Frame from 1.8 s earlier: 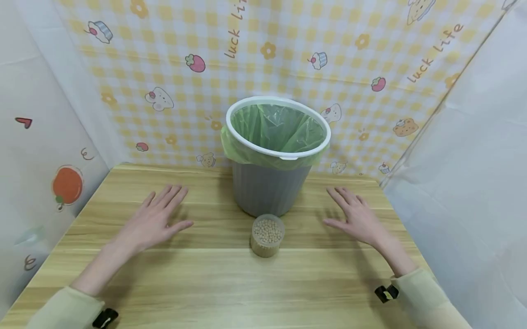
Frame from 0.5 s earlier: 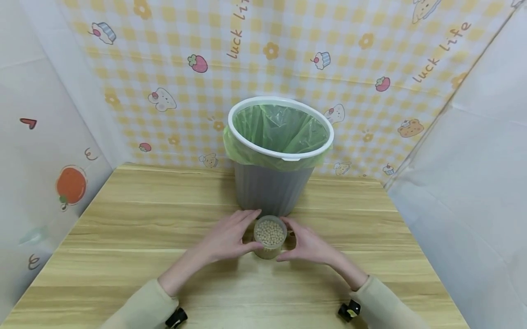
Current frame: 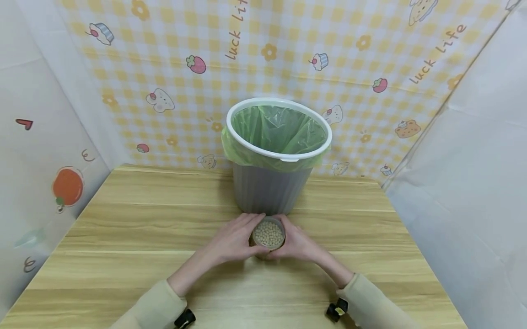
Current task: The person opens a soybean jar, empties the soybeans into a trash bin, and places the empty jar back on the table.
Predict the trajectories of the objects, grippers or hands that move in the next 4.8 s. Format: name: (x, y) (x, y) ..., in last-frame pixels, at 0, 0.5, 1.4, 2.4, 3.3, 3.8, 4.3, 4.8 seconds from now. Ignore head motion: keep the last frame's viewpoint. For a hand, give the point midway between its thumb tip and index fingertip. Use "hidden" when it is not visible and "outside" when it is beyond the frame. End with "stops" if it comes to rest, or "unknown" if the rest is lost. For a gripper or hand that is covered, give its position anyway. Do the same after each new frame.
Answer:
clear plastic jar: (268, 239) (264, 239) (261, 227) (260, 233) (262, 238) (260, 235) (260, 238) (260, 244)
clear round lid: (268, 233) (264, 231) (259, 222) (261, 229) (263, 232) (258, 231) (261, 232) (260, 239)
yellow soybeans: (268, 236) (264, 234) (259, 224) (260, 231) (262, 234) (259, 233) (261, 235) (260, 241)
left hand: (263, 233) (263, 230) (261, 222) (259, 228) (254, 228) (261, 233) (251, 231) (256, 239)
right hand: (266, 239) (262, 236) (257, 227) (257, 237) (258, 240) (254, 239) (257, 241) (256, 248)

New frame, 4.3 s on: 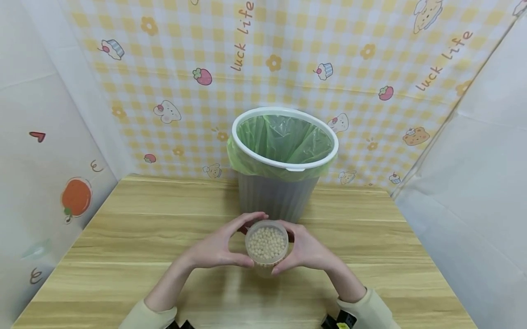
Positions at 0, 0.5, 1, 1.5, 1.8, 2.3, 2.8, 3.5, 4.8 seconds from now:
clear plastic jar: (266, 248) (266, 254) (264, 246) (267, 237) (268, 236) (272, 233) (287, 238) (331, 215) (359, 120)
clear round lid: (267, 242) (266, 250) (263, 242) (262, 231) (256, 230) (234, 234) (235, 252) (246, 276) (243, 284)
yellow soybeans: (267, 245) (266, 251) (264, 244) (265, 235) (266, 235) (272, 232) (287, 237) (331, 214) (359, 120)
left hand: (257, 241) (262, 249) (268, 246) (265, 231) (261, 231) (240, 237) (237, 253) (246, 274) (223, 151)
right hand: (263, 252) (263, 258) (260, 250) (261, 239) (261, 240) (270, 239) (285, 242) (328, 218) (353, 114)

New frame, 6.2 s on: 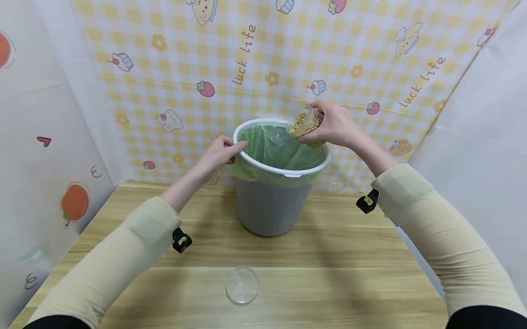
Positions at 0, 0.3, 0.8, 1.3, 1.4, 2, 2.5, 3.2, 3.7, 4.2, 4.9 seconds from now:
yellow soybeans: (306, 125) (299, 127) (298, 127) (297, 127) (297, 128) (299, 127) (300, 128) (301, 130) (299, 132) (296, 134) (290, 143)

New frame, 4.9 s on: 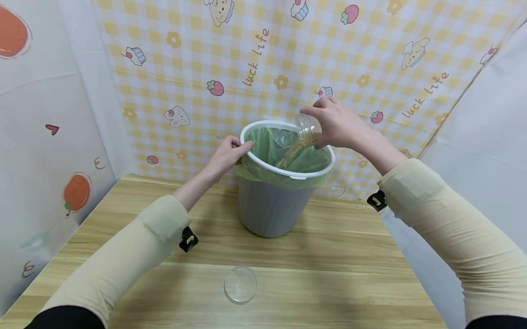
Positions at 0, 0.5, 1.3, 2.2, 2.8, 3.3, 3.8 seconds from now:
clear plastic jar: (310, 129) (310, 131) hidden (318, 129) (353, 139) (349, 188) (315, 231)
right hand: (307, 128) (308, 131) (304, 127) (315, 129) (351, 139) (348, 187) (314, 233)

